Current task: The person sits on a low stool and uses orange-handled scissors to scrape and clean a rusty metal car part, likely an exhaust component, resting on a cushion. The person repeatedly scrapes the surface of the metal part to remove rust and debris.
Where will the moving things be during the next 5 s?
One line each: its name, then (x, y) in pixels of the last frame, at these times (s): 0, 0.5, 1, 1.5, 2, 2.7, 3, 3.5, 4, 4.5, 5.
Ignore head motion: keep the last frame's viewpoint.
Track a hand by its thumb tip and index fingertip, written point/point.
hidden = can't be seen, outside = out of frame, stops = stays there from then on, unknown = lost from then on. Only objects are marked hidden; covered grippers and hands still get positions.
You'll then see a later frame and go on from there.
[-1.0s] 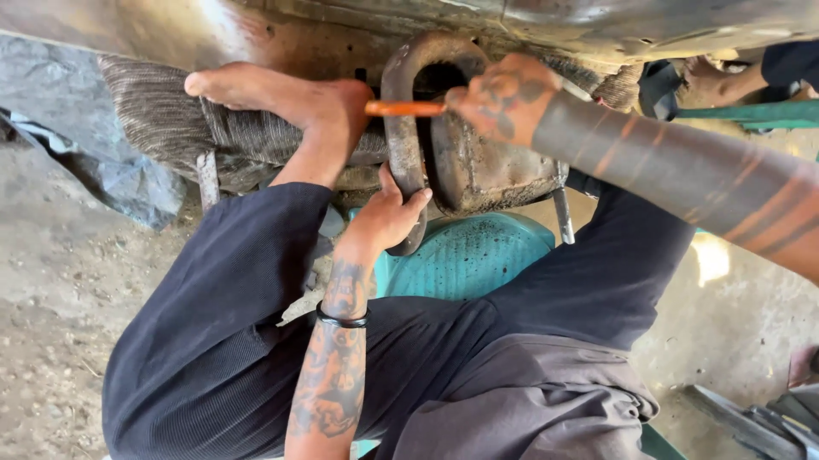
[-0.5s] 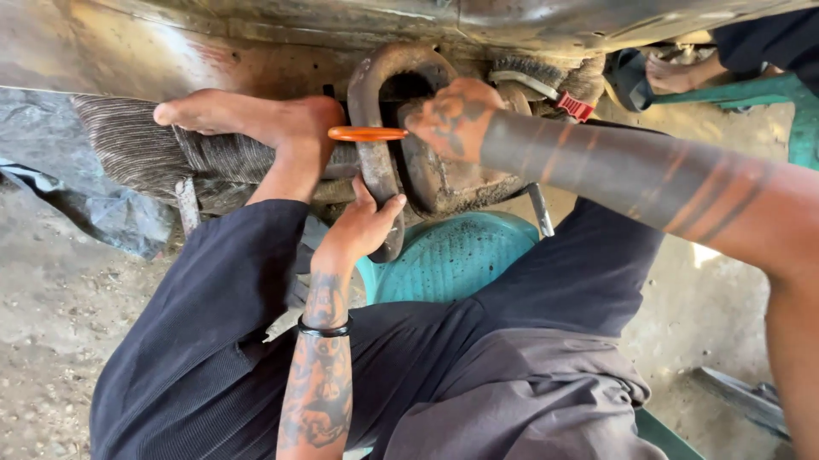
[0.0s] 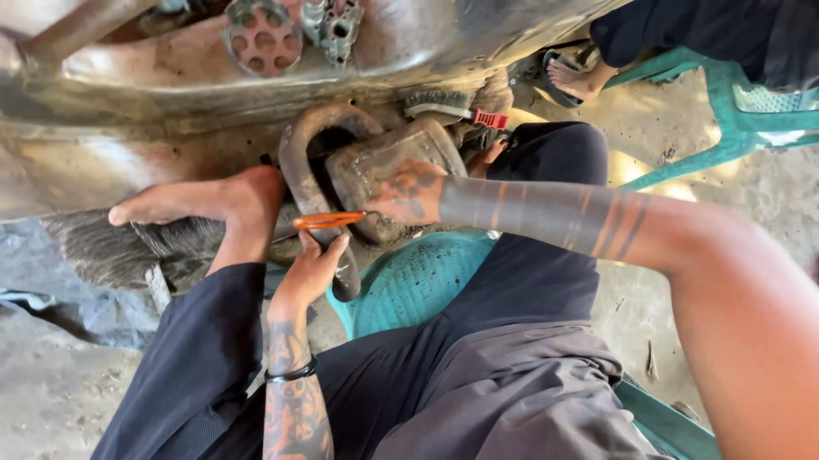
orange-handled scissors: (351, 217) (462, 191) (479, 222) (461, 232) (452, 222) (436, 223) (422, 231) (413, 232) (399, 226) (388, 202) (393, 223)
left hand: (345, 236)/(309, 233) (347, 230)/(300, 228) (351, 245)/(327, 245) (458, 268)/(454, 278) (431, 244)/(431, 251) (425, 246)/(432, 244) (410, 265)/(412, 261) (408, 271)/(381, 258) (381, 254)/(363, 244) (385, 233)/(360, 232) (384, 242)/(376, 247)
right hand: (375, 210)/(383, 206) (458, 209)/(459, 195) (474, 216)/(462, 198) (466, 212)/(461, 201) (453, 214)/(458, 193) (445, 216)/(431, 196) (425, 224)/(398, 220) (407, 245)/(387, 231) (397, 237)/(374, 226) (395, 223)/(366, 219) (391, 218)/(367, 213)

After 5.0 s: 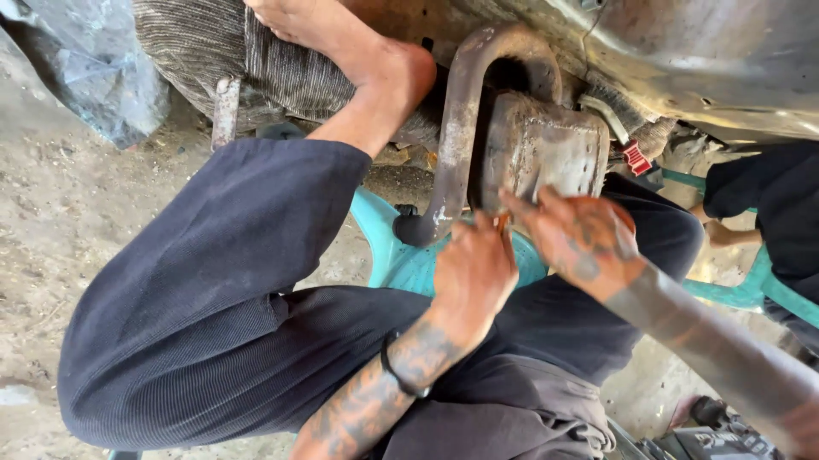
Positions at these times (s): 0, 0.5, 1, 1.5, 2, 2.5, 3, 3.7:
orange-handled scissors: (527, 215) (532, 214) (541, 182) (543, 198) (540, 204) (548, 139) (545, 162) (567, 143)
left hand: (504, 225)/(484, 222) (511, 228)/(487, 222) (517, 208)/(490, 196) (521, 217)/(489, 201) (517, 220)/(482, 208) (527, 159)/(490, 149) (516, 169)/(485, 156) (469, 122)/(444, 93)
right hand: (533, 209)/(509, 186) (536, 217)/(512, 199) (543, 195)/(517, 176) (538, 203)/(518, 185) (542, 195)/(514, 178) (566, 143)/(539, 115) (548, 157)/(530, 134) (557, 156)/(562, 123)

